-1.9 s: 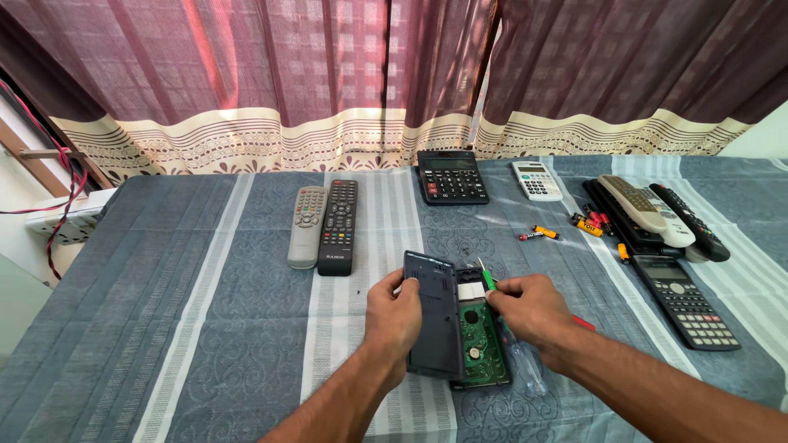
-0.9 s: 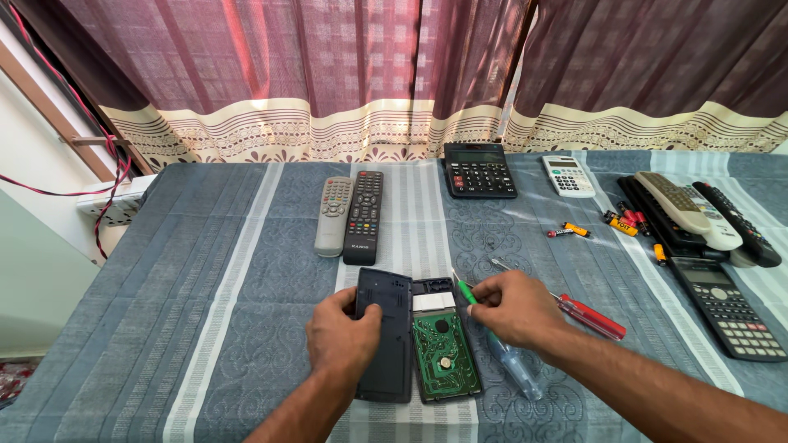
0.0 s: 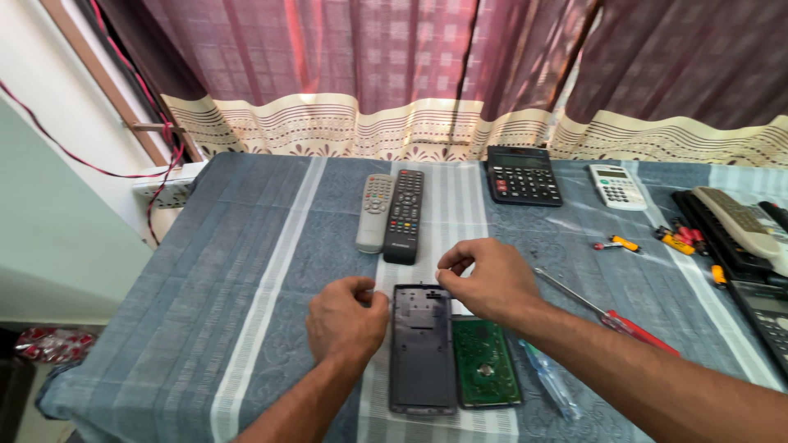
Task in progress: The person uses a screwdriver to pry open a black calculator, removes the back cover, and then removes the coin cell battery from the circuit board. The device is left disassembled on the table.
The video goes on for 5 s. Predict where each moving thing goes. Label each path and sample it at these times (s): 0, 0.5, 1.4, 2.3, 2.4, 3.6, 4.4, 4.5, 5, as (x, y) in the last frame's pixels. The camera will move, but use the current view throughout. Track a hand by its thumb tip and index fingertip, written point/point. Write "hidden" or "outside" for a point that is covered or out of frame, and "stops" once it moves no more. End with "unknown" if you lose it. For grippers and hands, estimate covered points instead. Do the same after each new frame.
dark calculator back cover: (422, 348) (422, 348) (422, 348) (422, 348) (422, 348) (422, 348) (419, 350) (418, 349) (446, 263)
left hand: (379, 294)/(369, 282) (389, 284)/(386, 272) (400, 276)/(400, 263) (572, 259)/(569, 252) (572, 260)/(570, 253) (510, 249)/(504, 247) (392, 323)/(380, 307) (390, 326)/(381, 307) (410, 235)/(403, 226)
right hand: (443, 277)/(445, 272) (427, 278)/(432, 275) (450, 251)/(457, 254) (577, 257)/(574, 265) (575, 257)/(573, 266) (535, 251)/(531, 260) (448, 287)/(448, 297) (447, 287)/(445, 296) (480, 243)/(473, 238)

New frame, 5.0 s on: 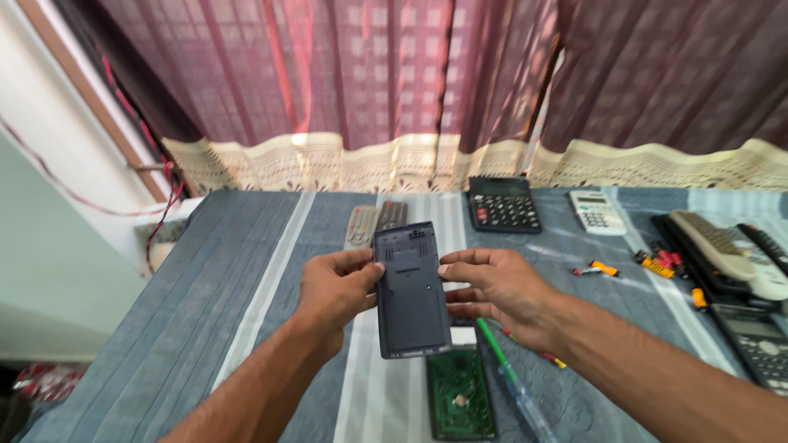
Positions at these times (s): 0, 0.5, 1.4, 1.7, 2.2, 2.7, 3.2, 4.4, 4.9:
dark calculator back cover: (410, 290) (519, 186) (539, 189) (538, 196) (566, 205) (565, 227) (486, 242) (430, 342) (430, 342)
bunch of green, yellow and red screwdrivers: (523, 364) (523, 364) (523, 364) (523, 364) (523, 364) (523, 364) (523, 364) (523, 364) (545, 365)
left hand: (379, 265)/(376, 257) (490, 168)/(501, 161) (518, 160)/(513, 154) (526, 160)/(521, 160) (581, 184)/(572, 164) (567, 188)/(559, 184) (465, 211)/(467, 219) (360, 348)/(359, 343) (382, 341)/(380, 335)
right hand: (443, 271)/(439, 266) (561, 186)/(552, 176) (584, 177)/(573, 181) (577, 190)/(581, 183) (615, 177)/(556, 189) (617, 193)/(551, 215) (511, 242)/(518, 219) (448, 343)/(440, 333) (513, 349)/(522, 341)

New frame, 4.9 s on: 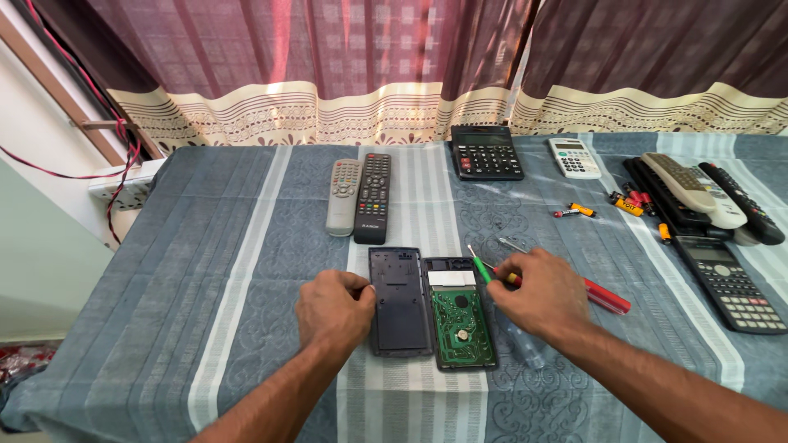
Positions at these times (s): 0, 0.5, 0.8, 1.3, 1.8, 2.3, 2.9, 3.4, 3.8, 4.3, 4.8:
opened black calculator with green circuit board: (458, 314) (458, 314) (458, 314) (458, 314) (458, 314) (458, 314) (458, 314) (458, 314) (458, 314) (482, 314) (488, 312)
bunch of green, yellow and red screwdrivers: (523, 299) (546, 294) (548, 280) (555, 273) (568, 269) (625, 262) (636, 267) (638, 271) (652, 260) stops
left hand: (370, 289)/(367, 285) (386, 283)/(384, 279) (389, 283)/(387, 279) (391, 278)/(388, 276) (395, 273)/(391, 269) (398, 273)/(394, 269) (401, 273)/(395, 270) (399, 273)/(396, 271) (408, 265)/(402, 258) (459, 292)/(456, 289) (459, 291)/(458, 293)
right hand: (495, 287)/(502, 280) (515, 288)/(518, 268) (534, 294)/(531, 264) (540, 288)/(543, 267) (555, 283)/(556, 261) (606, 270)/(618, 255) (608, 271)/(622, 254) (608, 276)/(623, 257) (580, 264)/(594, 252) (518, 298)/(514, 302) (517, 306)/(514, 292)

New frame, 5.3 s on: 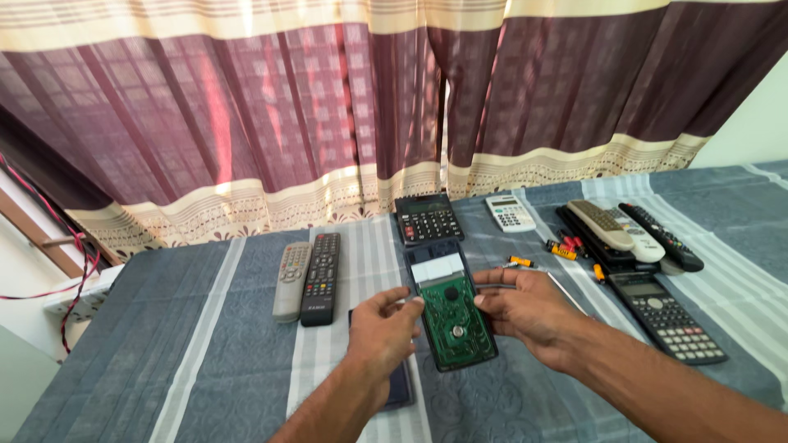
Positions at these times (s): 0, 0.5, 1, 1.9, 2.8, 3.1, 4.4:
opened black calculator with green circuit board: (449, 305) (477, 214) (483, 179) (451, 156) (453, 167) (451, 170) (467, 193)
left hand: (420, 302)/(409, 295) (457, 202)/(466, 201) (462, 159)/(464, 159) (421, 131)/(436, 133) (425, 148)/(432, 146) (424, 154)/(427, 153) (442, 183)/(436, 167)
right hand: (480, 301)/(473, 284) (524, 203)/(508, 192) (511, 133)/(502, 147) (477, 133)/(464, 145) (478, 157)/(464, 160) (474, 162)/(466, 158) (501, 170)/(470, 191)

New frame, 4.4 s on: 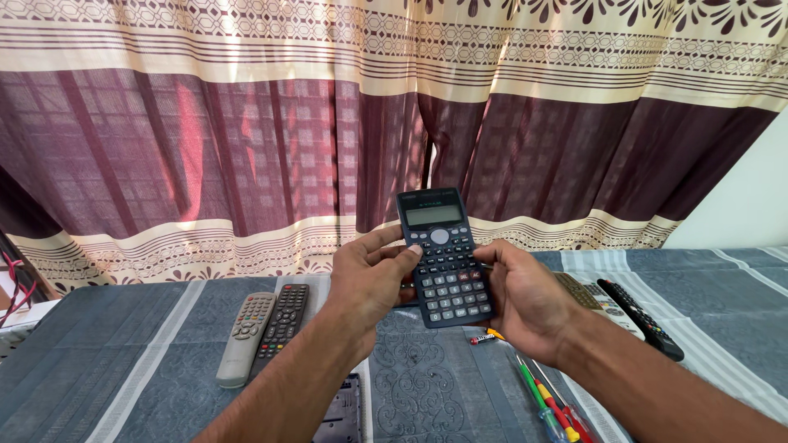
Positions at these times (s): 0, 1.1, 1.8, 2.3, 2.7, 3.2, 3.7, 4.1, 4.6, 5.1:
opened black calculator with green circuit board: (445, 258) (454, 268) (450, 268) (448, 269) (445, 272) (444, 270) (432, 275) (420, 289) (415, 309) (412, 310)
left hand: (417, 250)/(413, 231) (425, 261)/(426, 239) (419, 245)/(420, 244) (427, 247)/(424, 240) (423, 248)/(416, 241) (423, 250)/(416, 236) (414, 255)/(412, 234) (398, 250)/(404, 253) (386, 262)/(395, 266) (385, 265)/(400, 271)
right hand: (480, 242)/(447, 261) (454, 249)/(446, 258) (451, 249)/(440, 257) (450, 250)/(440, 259) (449, 255)/(439, 264) (448, 255)/(440, 254) (449, 246)/(435, 246) (436, 261)/(424, 261) (427, 272)/(416, 281) (426, 276)/(414, 283)

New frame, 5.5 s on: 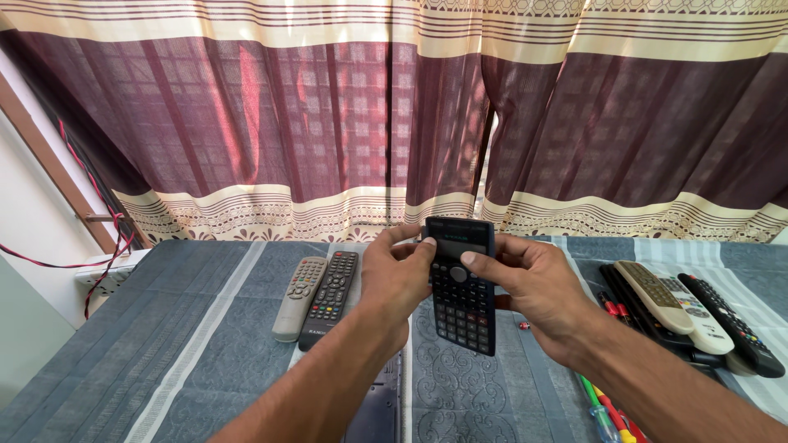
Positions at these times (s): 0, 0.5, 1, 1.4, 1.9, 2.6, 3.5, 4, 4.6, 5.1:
dark calculator back cover: (378, 404) (378, 404) (378, 404) (378, 404) (378, 404) (378, 404) (378, 404) (378, 404) (324, 390) (326, 389)
opened black calculator with green circuit board: (462, 284) (467, 285) (448, 276) (456, 288) (466, 297) (487, 304) (499, 367) (496, 398) (452, 409) (443, 416)
left hand: (430, 239)/(422, 235) (452, 229)/(448, 241) (430, 232)/(438, 227) (436, 245)/(449, 244) (445, 254)/(450, 250) (458, 297)/(451, 287) (467, 378)/(428, 349) (463, 422)/(429, 369) outside/(380, 401) (404, 437)/(383, 390)
right hand: (468, 261)/(459, 256) (456, 258)/(448, 249) (462, 250)/(444, 230) (478, 250)/(484, 244) (483, 253)/(479, 252) (515, 273)/(508, 280) (538, 437)/(525, 345) outside/(521, 369) outside/(476, 374) outside/(468, 380)

